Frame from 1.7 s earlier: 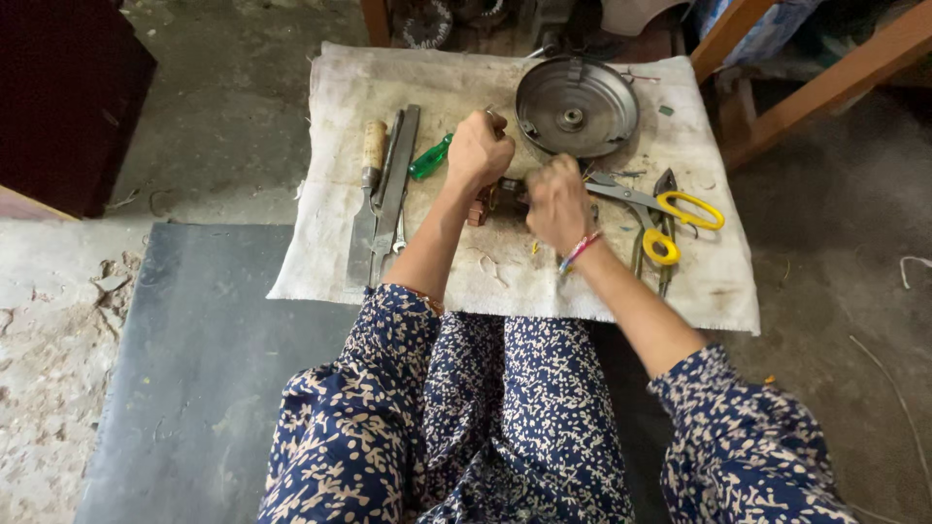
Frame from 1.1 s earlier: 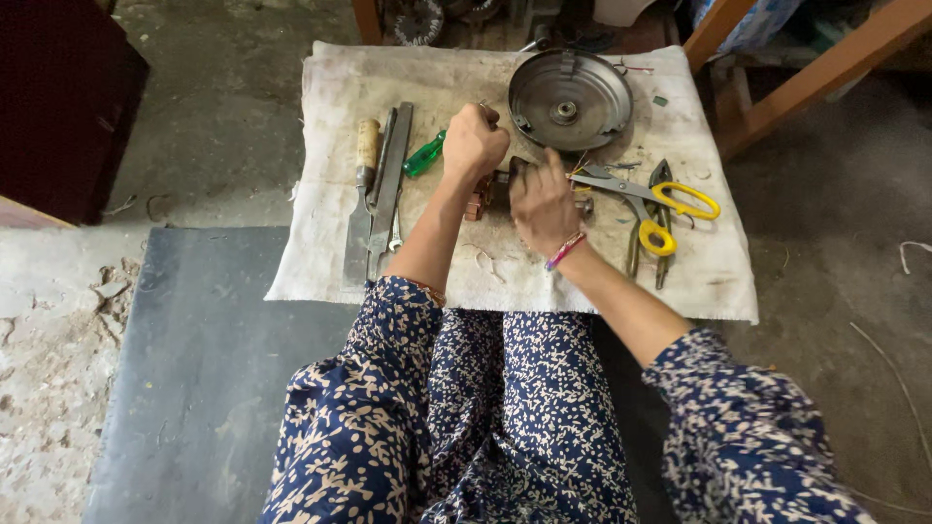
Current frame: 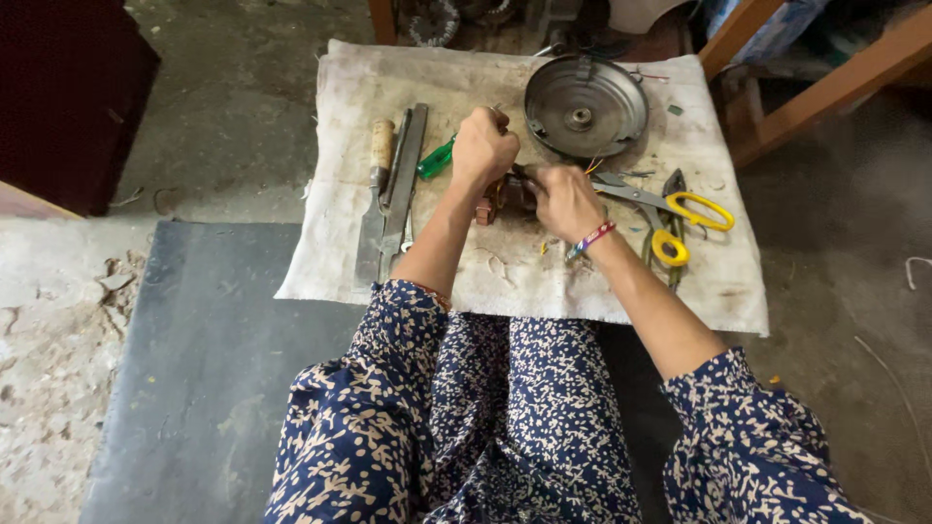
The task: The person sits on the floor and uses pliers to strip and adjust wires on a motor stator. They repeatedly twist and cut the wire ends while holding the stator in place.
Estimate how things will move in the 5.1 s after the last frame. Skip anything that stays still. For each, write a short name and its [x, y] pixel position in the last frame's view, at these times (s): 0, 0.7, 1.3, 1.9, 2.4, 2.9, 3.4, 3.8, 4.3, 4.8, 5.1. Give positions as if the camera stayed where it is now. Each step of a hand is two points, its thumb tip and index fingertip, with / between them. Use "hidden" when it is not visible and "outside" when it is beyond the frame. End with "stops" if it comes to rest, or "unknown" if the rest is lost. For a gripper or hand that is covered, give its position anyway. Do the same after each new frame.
left hand: [504, 133]/[501, 120] [507, 136]/[502, 124] [511, 132]/[510, 121] [512, 137]/[511, 128] [513, 118]/[503, 116] [508, 122]/[509, 118] [520, 132]/[521, 118] [510, 121]/[510, 114] [517, 131]/[518, 118] stops
right hand: [534, 184]/[529, 171] [528, 188]/[525, 169] [525, 192]/[532, 177] [522, 202]/[514, 194] [523, 180]/[527, 173] [532, 187]/[534, 177] [523, 199]/[522, 195] [524, 184]/[531, 175] [529, 201]/[530, 196] [525, 199]/[529, 189] [519, 203]/[519, 195]

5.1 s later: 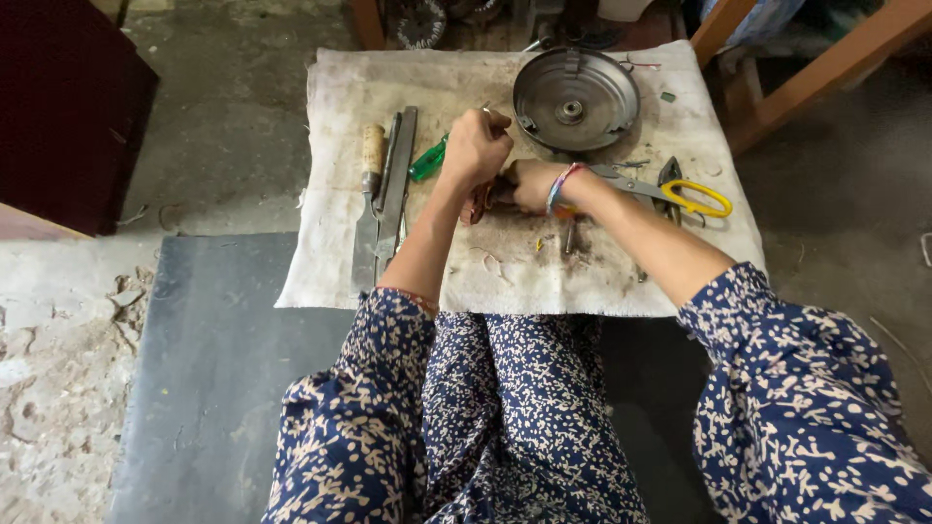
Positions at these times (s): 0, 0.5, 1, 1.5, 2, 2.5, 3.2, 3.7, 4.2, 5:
dark piece of sandpaper: [502, 189] [501, 188] [509, 179] [507, 186] [621, 133] [526, 169] [517, 186] [519, 178] [520, 187] [509, 179]
left hand: [500, 135]/[504, 118] [501, 134]/[500, 119] [503, 123]/[505, 115] [500, 139]/[504, 121] [478, 124]/[479, 107] [476, 133]/[476, 116] [488, 140]/[490, 122] [486, 133]/[489, 119] [491, 135]/[497, 120] [497, 135]/[501, 122]
right hand: [511, 203]/[510, 195] [518, 194]/[517, 190] [515, 185]/[519, 178] [514, 199]/[518, 191] [619, 128]/[615, 128] [522, 169]/[518, 157] [514, 190]/[524, 176] [530, 181]/[537, 175] [519, 188]/[538, 183] [509, 180]/[512, 177]

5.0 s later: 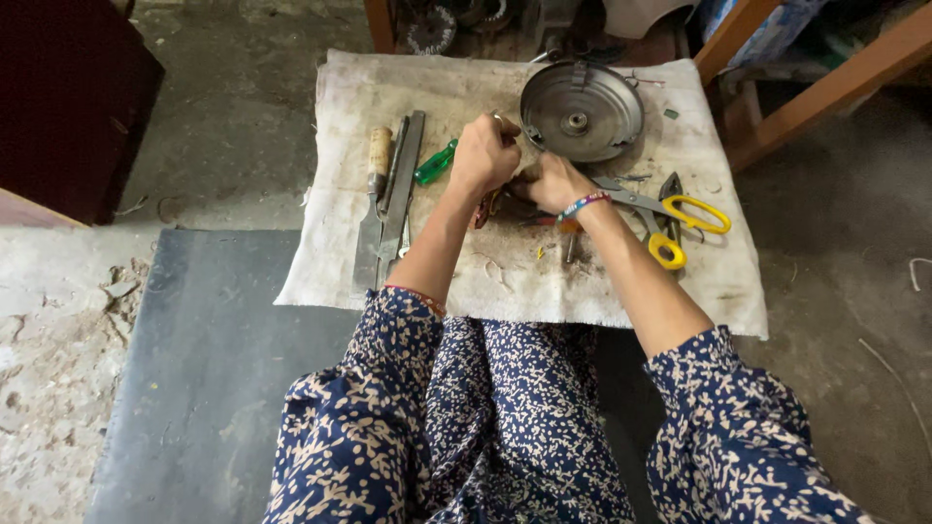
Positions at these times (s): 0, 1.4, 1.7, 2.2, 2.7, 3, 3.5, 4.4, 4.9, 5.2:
dark piece of sandpaper: [520, 186] [511, 195] [510, 192] [509, 185] [511, 182] [515, 177] [511, 182] [559, 156] [521, 188] [524, 194]
left hand: [511, 143]/[515, 130] [500, 144]/[503, 129] [495, 143]/[500, 128] [494, 136]/[496, 122] [501, 129]/[503, 117] [500, 129]/[504, 117] [505, 133]/[508, 120] stops
right hand: [520, 188]/[522, 185] [523, 204]/[524, 193] [528, 202]/[534, 199] [527, 204]/[528, 182] [526, 189]/[532, 184] [531, 194]/[534, 180] [529, 198]/[533, 184] [555, 153]/[564, 156] [545, 206]/[542, 197] [534, 202]/[539, 198]

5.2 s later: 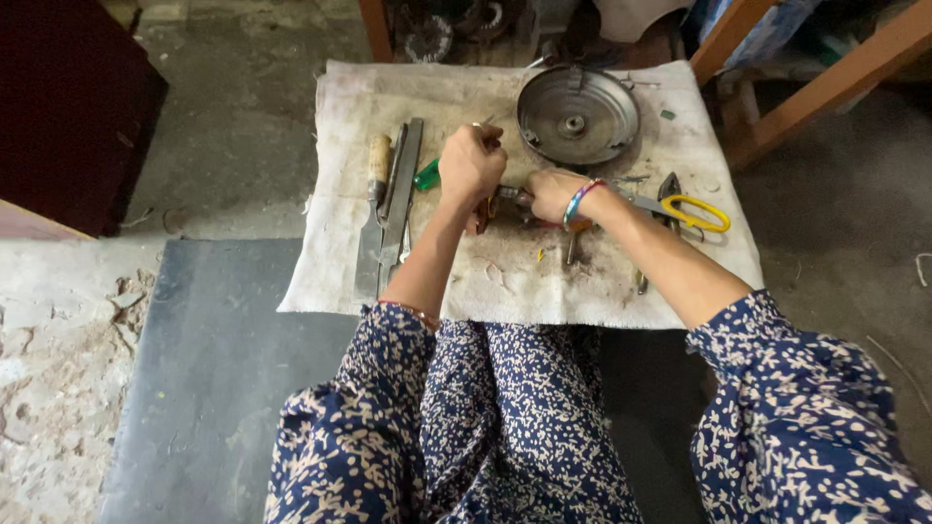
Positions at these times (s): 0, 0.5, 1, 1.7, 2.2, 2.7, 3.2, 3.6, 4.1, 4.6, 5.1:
dark piece of sandpaper: [518, 198] [511, 197] [512, 192] [511, 193] [513, 201] [514, 191] [513, 201] [514, 196] [623, 121] [583, 236] [559, 251]
left hand: [495, 148]/[498, 131] [492, 147]/[497, 133] [498, 143]/[500, 131] [495, 144]/[499, 131] [503, 150]/[509, 134] [504, 141]/[505, 130] [507, 161]/[515, 142] [507, 161]/[515, 142] [482, 160]/[450, 148] [479, 159]/[452, 179] [459, 178]/[461, 180]
right hand: [528, 206]/[533, 202] [534, 211]/[533, 203] [528, 200]/[531, 189] [533, 206]/[535, 192] [522, 202]/[534, 208] [523, 200]/[531, 186] [510, 205]/[519, 210] [519, 203]/[518, 213] [652, 105]/[647, 132] [604, 223]/[583, 228] [565, 232]/[565, 224]

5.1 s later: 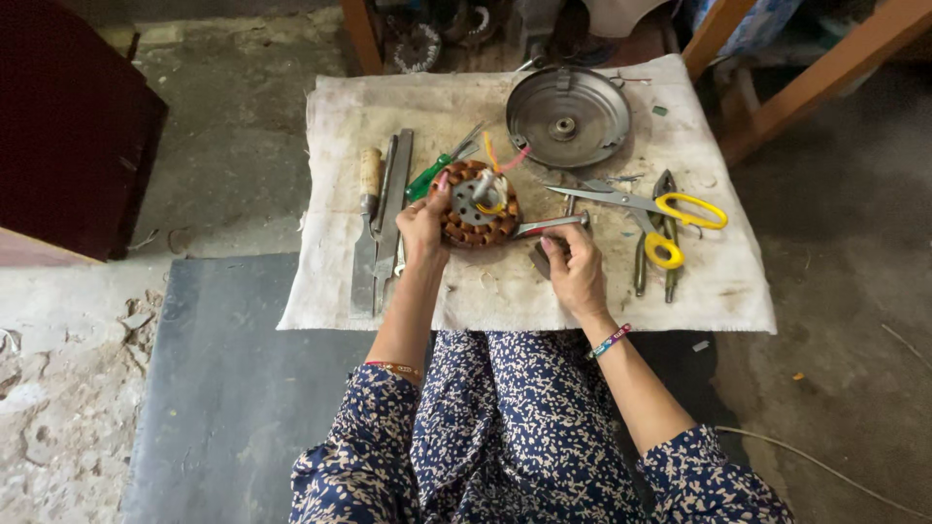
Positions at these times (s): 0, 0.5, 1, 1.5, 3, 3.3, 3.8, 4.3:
dark piece of sandpaper: [543, 258] [531, 251] [552, 238] hidden [495, 192] [493, 191] stops
red and steel socket spanner: [552, 224] [552, 224] [561, 220] [568, 197] stops
left hand: [442, 189]/[445, 191] [449, 178]/[452, 182] [436, 184]/[435, 174] [433, 179]/[432, 168] stops
right hand: [548, 239]/[548, 230] [529, 237]/[546, 209] [569, 238]/[573, 227] [533, 203]/[553, 186] [473, 191]/[490, 171] [468, 181]/[480, 176] [470, 199]/[470, 184] [468, 199]/[471, 185]

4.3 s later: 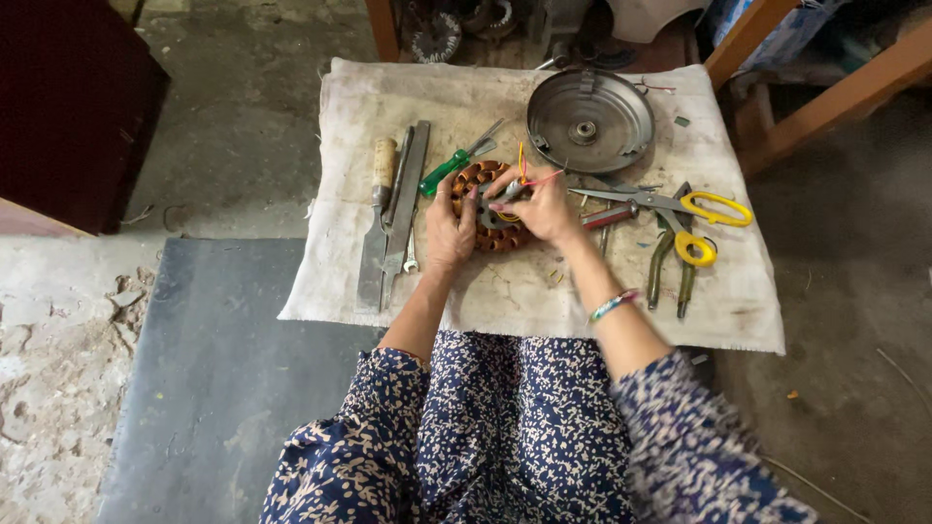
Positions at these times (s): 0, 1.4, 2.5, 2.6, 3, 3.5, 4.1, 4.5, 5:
copper-wound motor stator with shaft and wires: [491, 205] [492, 209] [491, 206] [493, 207] [504, 209] [508, 216] [511, 214] [504, 215] [512, 214]
dark piece of sandpaper: [510, 196] [554, 203] [555, 195] [536, 196] [536, 189] [529, 176] stops
left hand: [473, 190]/[460, 167] [473, 192]/[460, 171] [480, 192]/[454, 168] [482, 193]/[455, 170] [474, 166]/[482, 172] [482, 201]/[469, 186] [486, 199]/[479, 185] stops
right hand: [490, 202]/[494, 188] [531, 204]/[539, 188] [531, 195]/[537, 182] [519, 201]/[527, 177] [505, 193]/[513, 176] [513, 187]/[520, 169] [506, 198]/[518, 180] [504, 181]/[530, 174] [505, 205]/[520, 179]

